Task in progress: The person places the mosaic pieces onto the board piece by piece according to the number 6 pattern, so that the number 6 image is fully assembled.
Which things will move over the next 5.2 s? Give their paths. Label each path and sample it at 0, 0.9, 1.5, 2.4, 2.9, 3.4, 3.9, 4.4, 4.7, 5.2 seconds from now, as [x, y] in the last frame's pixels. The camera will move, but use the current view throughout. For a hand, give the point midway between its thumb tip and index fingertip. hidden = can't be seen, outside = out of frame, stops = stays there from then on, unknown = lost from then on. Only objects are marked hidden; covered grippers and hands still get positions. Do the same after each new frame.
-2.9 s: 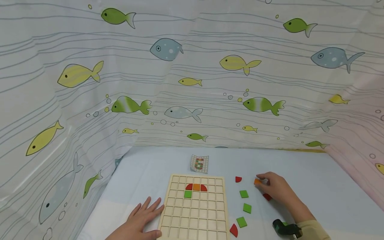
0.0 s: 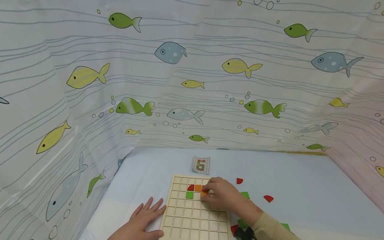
orange square tile: [204, 195] [190, 203] stops
right hand: [199, 197] [185, 206] [183, 208] [191, 202] [203, 201] [217, 204] [229, 210] [235, 216] [237, 220] [239, 225]

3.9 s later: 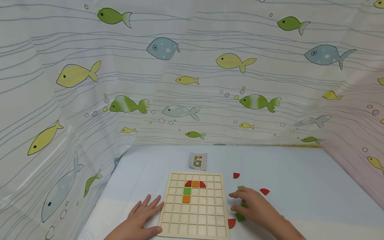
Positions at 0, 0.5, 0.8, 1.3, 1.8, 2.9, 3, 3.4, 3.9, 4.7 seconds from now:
green square tile: [240, 217] [240, 217] [240, 217] [240, 217] [240, 217] [235, 208] [232, 206] [222, 199] [209, 198] [197, 199]
right hand: [226, 204] [232, 210] [234, 214] [236, 218] [236, 221] [231, 212] [229, 210] [218, 203] [204, 201] [192, 202]

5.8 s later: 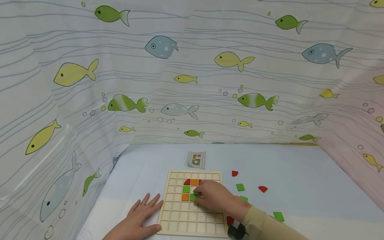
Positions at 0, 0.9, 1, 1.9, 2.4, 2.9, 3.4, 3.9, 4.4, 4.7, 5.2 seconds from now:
red quarter-circle tile: [263, 189] [263, 189] [263, 189] [263, 189] [263, 188] [265, 191] [267, 195] [268, 197] [268, 197] [267, 197] [258, 194]
right hand: [190, 201] [212, 196] [215, 196] [237, 194] [254, 192] [258, 195] [262, 198] [263, 200] [263, 202] [262, 201] [254, 198]

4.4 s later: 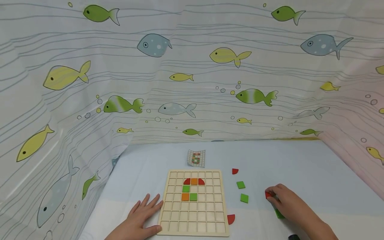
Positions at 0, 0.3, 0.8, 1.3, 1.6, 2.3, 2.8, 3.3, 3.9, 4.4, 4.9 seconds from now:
red quarter-circle tile: [269, 195] [268, 194] [259, 192] [242, 191] [231, 190] [210, 193] [204, 196] [201, 197] stops
right hand: [264, 199] [263, 198] [254, 196] [238, 196] [226, 194] [205, 197] [199, 200] [196, 202] [201, 201] [220, 203] [235, 203]

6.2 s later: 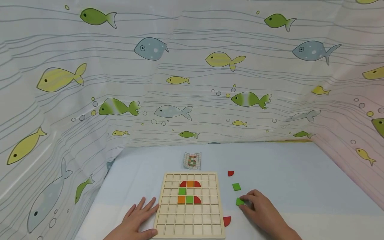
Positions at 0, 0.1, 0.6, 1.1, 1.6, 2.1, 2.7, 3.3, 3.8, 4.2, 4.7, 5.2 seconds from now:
green square tile: [240, 201] [240, 201] [239, 202] [229, 203] [215, 204] [207, 205] [200, 206] [198, 209] stops
right hand: [236, 206] [236, 206] [235, 206] [225, 206] [211, 209] [202, 209] [196, 211] [193, 212] [193, 213] [193, 214] [207, 203] [221, 204]

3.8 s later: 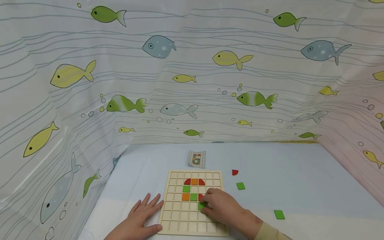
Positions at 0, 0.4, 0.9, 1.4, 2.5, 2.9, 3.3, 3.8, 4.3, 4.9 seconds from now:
red quarter-circle tile: [231, 219] [231, 219] [231, 219] [231, 219] [231, 219] [231, 219] [235, 221] [234, 220] [225, 219] [210, 215]
right hand: [198, 210] [198, 211] [211, 200] [225, 202] [228, 218] [226, 223] [230, 224] [229, 224] [221, 223] [205, 219]

